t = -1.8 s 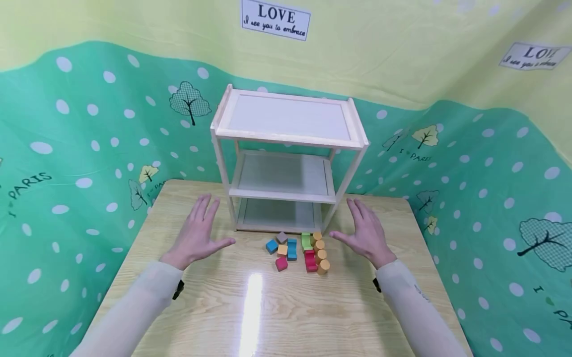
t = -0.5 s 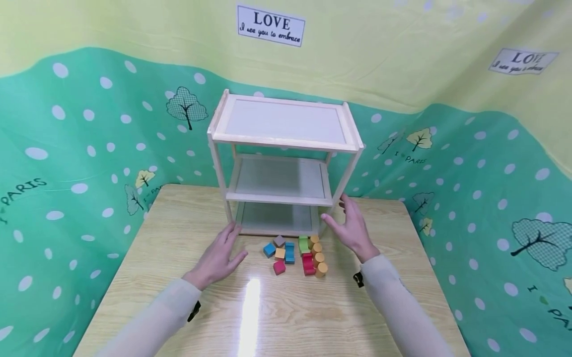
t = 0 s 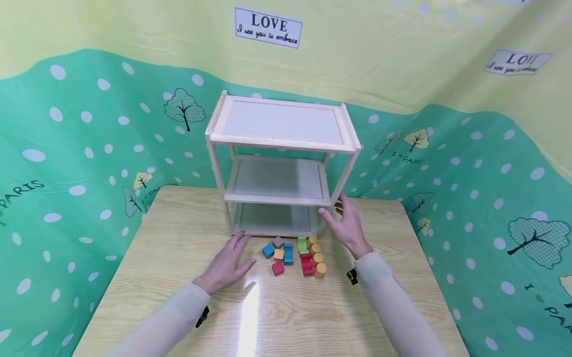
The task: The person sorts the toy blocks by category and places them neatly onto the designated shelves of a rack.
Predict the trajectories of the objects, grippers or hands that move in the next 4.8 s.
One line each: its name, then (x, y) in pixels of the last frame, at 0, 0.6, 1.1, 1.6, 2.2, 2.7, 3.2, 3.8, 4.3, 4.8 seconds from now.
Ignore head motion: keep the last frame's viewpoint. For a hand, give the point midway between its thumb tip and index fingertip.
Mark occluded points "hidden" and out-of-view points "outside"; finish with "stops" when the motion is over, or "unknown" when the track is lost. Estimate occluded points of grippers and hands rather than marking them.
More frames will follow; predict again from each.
left hand: (248, 248) (258, 257) (263, 262) (267, 265) (272, 269) (274, 269) stops

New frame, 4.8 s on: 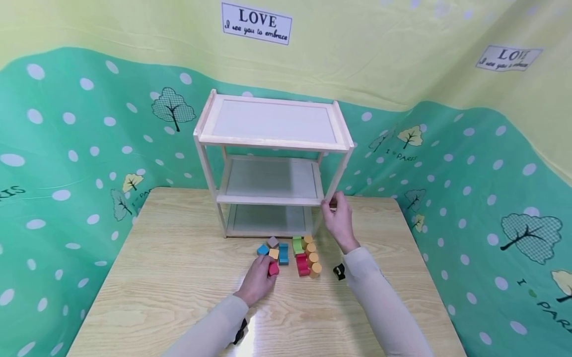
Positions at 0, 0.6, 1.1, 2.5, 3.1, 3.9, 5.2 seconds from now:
red cube block: (273, 269) (272, 271) (270, 272) (273, 264) (275, 250) (281, 229) (293, 195)
left hand: (272, 271) (271, 272) (268, 275) (271, 268) (274, 252) (280, 232) (292, 197)

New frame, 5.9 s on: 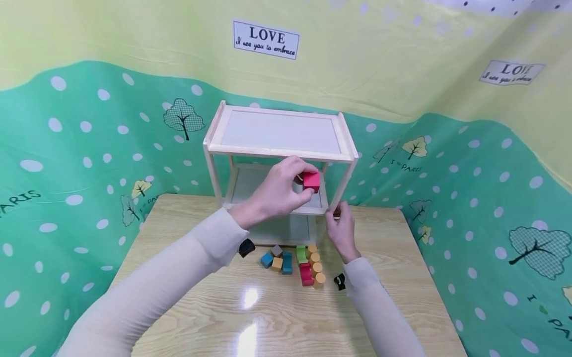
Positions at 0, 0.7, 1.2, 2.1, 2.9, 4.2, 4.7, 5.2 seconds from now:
red cube block: (311, 181) (325, 153) (327, 142) (334, 142) stops
left hand: (312, 182) (326, 152) (329, 141) (337, 140) (337, 139) (319, 149) (304, 175) (298, 196)

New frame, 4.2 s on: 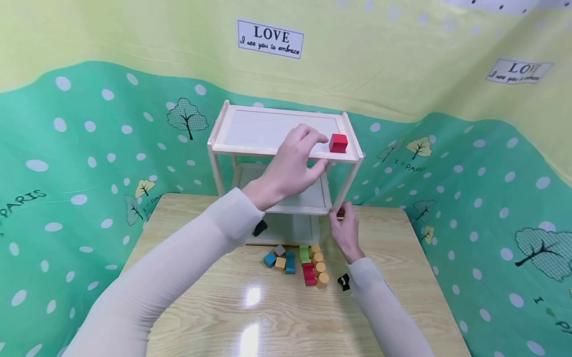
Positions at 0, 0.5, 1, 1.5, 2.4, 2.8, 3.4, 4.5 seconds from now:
left hand: (324, 150) (310, 176) (303, 197) (299, 215) (287, 241) (281, 247) (274, 251) (268, 262)

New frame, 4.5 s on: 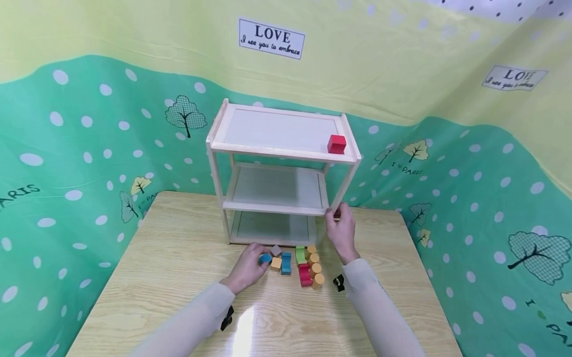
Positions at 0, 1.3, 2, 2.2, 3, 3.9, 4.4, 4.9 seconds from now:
left hand: (265, 261) (263, 261) (263, 261) (261, 260) (260, 261) (259, 261) (257, 255) (258, 251)

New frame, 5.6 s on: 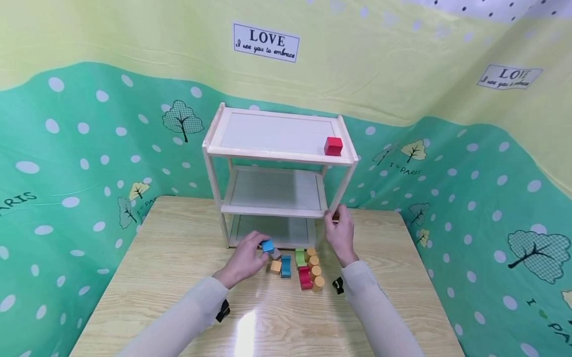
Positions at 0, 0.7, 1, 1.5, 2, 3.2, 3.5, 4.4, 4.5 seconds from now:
blue cube block: (267, 246) (273, 241) (274, 237) (275, 228) (276, 212) (282, 178) (285, 168) (295, 144) (297, 143)
left hand: (265, 249) (272, 243) (272, 239) (272, 231) (275, 215) (281, 176) (284, 166) (295, 141) (297, 139)

